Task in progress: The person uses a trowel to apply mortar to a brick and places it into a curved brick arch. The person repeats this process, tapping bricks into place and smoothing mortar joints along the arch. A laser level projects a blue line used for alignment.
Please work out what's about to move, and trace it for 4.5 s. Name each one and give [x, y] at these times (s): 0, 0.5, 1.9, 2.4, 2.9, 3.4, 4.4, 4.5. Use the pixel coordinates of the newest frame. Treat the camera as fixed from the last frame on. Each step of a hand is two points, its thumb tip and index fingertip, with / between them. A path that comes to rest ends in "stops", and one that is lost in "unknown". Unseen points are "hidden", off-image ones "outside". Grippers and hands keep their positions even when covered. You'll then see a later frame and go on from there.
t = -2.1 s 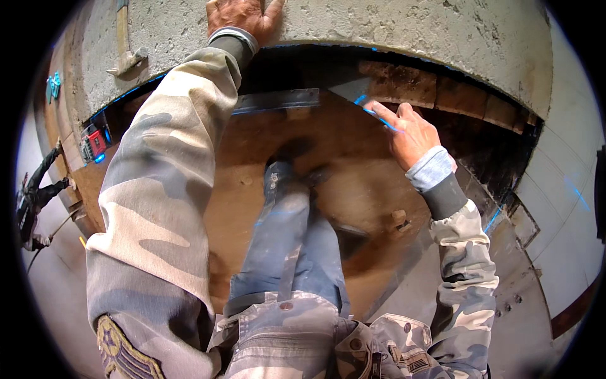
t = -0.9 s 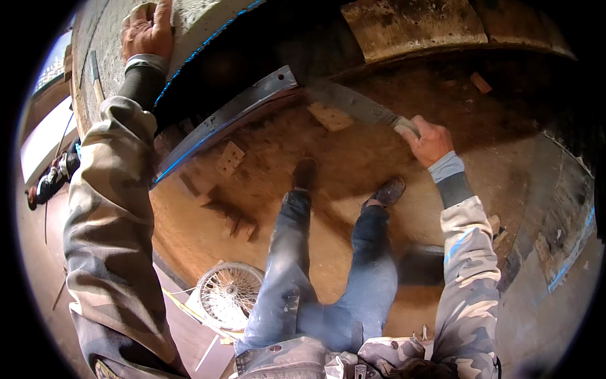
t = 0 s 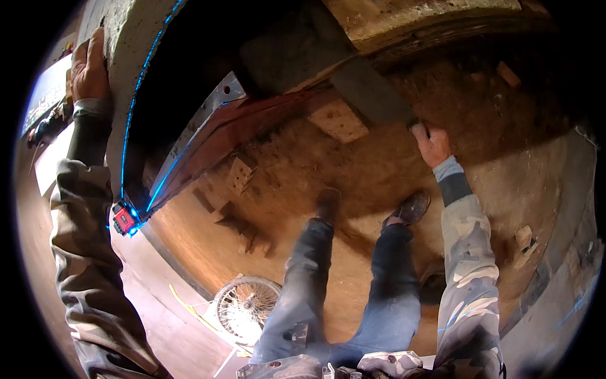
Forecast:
brick trowel with orange handle: [396, 109] [337, 92] [487, 285] [511, 264] [517, 260] [529, 289] [442, 322] [441, 311]
tan half brick: hidden hidden [524, 250] [521, 246] [528, 240] [541, 284] hidden hidden
tan half brick: hidden hidden [518, 261] [518, 261] [518, 254] [521, 266] [461, 188] [461, 188]
left hand: [97, 38]/[100, 34] [88, 33]/[95, 30] [507, 233]/[517, 223] [506, 232]/[522, 236] [519, 234]/[525, 220] [527, 285]/[524, 259] unknown
right hand: [412, 125]/[416, 131] [355, 119]/[367, 113] [488, 283]/[479, 284] [510, 259]/[508, 261] [514, 257]/[511, 257] [523, 296]/[521, 288] [413, 332]/[419, 322] [410, 325]/[420, 312]

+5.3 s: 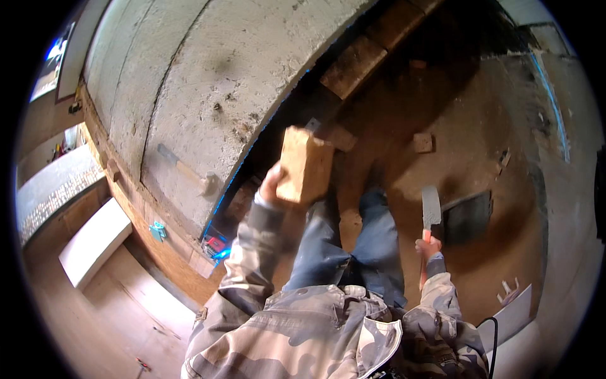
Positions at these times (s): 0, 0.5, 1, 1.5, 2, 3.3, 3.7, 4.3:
brick trowel with orange handle: [429, 224] [382, 241] [384, 240] [381, 241] [380, 238] [363, 163] [340, 144] [338, 138]
tan half brick: [305, 165] [326, 90] [327, 89] [326, 96] [324, 102] stops
left hand: [277, 167]/[301, 150] [327, 111]/[309, 69] [330, 109]/[303, 73] [322, 112]/[297, 79] [318, 117]/[301, 85] [307, 110]/[302, 101] stops
right hand: [417, 240]/[419, 241] [369, 261]/[372, 261] [371, 258]/[372, 260] [368, 257]/[371, 261] [367, 254]/[370, 258] [358, 191]/[363, 194] [345, 171]/[351, 171] [348, 165]/[353, 167]

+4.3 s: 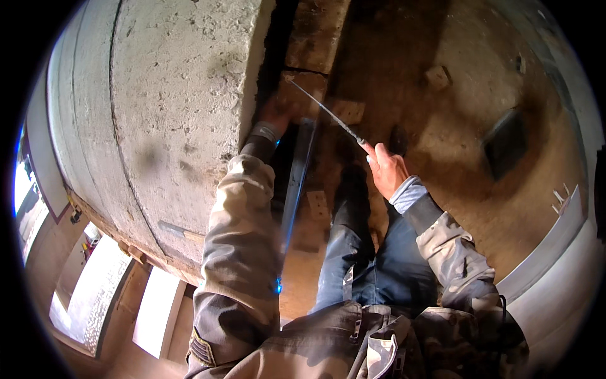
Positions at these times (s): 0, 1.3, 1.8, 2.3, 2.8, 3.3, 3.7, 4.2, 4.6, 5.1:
brick trowel with orange handle: [343, 125] [336, 125] [334, 123] [359, 139] [360, 139] [368, 153] [338, 128] [357, 137] [352, 142] [347, 143]
right hand: [370, 154]/[378, 154] [366, 156]/[372, 153] [369, 152]/[377, 151] [366, 174]/[378, 173] [361, 153]/[366, 153] [367, 169]/[366, 167] [338, 159]/[336, 158] [363, 159]/[369, 155] [367, 172]/[369, 174] [361, 168]/[366, 168]

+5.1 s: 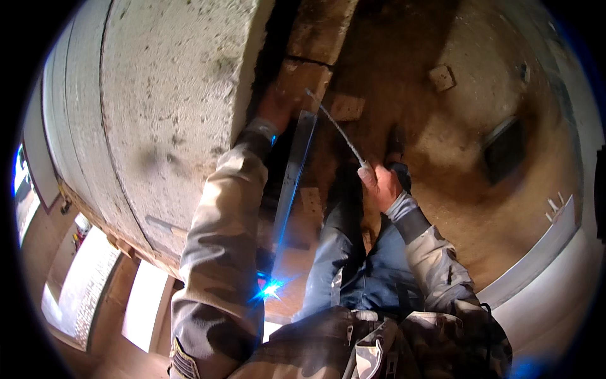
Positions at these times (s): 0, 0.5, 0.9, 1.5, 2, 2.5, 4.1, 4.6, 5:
brick trowel with orange handle: [347, 140] [360, 114] [361, 152] [398, 115] [370, 78] [317, 115] [265, 149] [279, 145] [281, 128]
tan half brick: [303, 85] [296, 85] [296, 86] [299, 85] [287, 104] stops
left hand: [299, 99]/[282, 79] [290, 99]/[278, 86] [290, 99]/[278, 86] [284, 105]/[267, 101] [201, 176]/[192, 173] [204, 169]/[202, 174] [355, 227]/[356, 222] [364, 219]/[365, 217] [364, 220]/[365, 219]
right hand: [361, 168]/[366, 168] [374, 138]/[370, 152] [364, 161]/[362, 176] [428, 161]/[416, 173] [402, 108]/[418, 120] [368, 123]/[364, 104] [252, 147]/[255, 144] [276, 143]/[274, 142] [283, 140]/[283, 128]

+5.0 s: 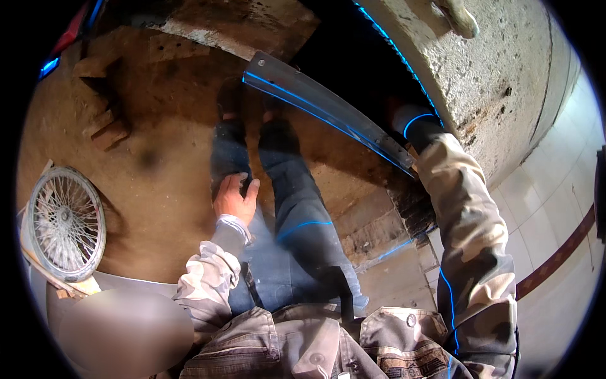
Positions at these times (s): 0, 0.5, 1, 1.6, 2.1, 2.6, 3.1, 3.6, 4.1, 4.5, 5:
brick trowel with orange handle: [390, 104] [408, 121] [434, 148] [415, 126] [396, 105] [381, 179] [262, 142] [253, 121] stops
long tan brick with holes: [321, 108] [321, 108] [321, 108] [321, 108] [321, 108] [321, 108] [321, 108] [321, 108] [329, 117] [319, 136] [319, 136]
red metal hatch door: hidden hidden hidden hidden hidden hidden [316, 78] [316, 78] [316, 78] [324, 83] [313, 111]
left hand: [254, 182]/[243, 177] [252, 179]/[241, 173] [240, 174]/[233, 172] [230, 177]/[232, 172] [217, 168]/[219, 161] [226, 69]/[215, 26] [239, 43]/[250, 7] [243, 36]/[247, 8] [227, 32]/[252, 6] [224, 18]/outside [248, 50]/[257, 35]
right hand: [378, 97]/[377, 92] [403, 132]/[400, 119] [440, 182]/[434, 153] [348, 84]/[349, 79] [411, 151]/[412, 148] [389, 243]/[403, 235] [274, 163]/[278, 160] [282, 119]/[308, 115] [310, 112]/[340, 123] [337, 118]/[358, 121] [328, 129]/[336, 132]

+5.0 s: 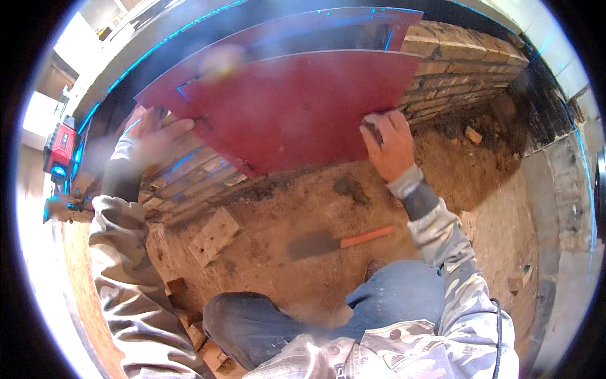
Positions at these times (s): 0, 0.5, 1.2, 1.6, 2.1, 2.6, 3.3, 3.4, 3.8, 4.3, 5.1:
brick trowel with orange handle: [336, 244] [336, 244] [338, 246] [334, 219] [370, 192] [354, 100] [354, 111] [354, 115] [343, 185] [357, 177] [327, 181]
red metal hatch door: [294, 109] [303, 173] [277, 204] stops
left hand: [187, 127]/[182, 114] [179, 120]/[176, 108] [163, 120]/[160, 111] [176, 126]/[162, 108] [188, 124]/[173, 102] [187, 120]/[173, 98] [183, 133]/[175, 116] [181, 134]/[173, 115] [165, 138]/[166, 120] [170, 127]/[158, 114] [156, 131]/[155, 117]
right hand: [367, 130]/[371, 119] [385, 226]/[385, 188] [375, 244]/[368, 228] [379, 235]/[384, 223] [381, 222]/[390, 227] [348, 121]/[344, 135] [345, 138]/[341, 150] [345, 140]/[341, 152] [345, 200]/[343, 199] [360, 194]/[358, 192] [332, 196]/[336, 202]

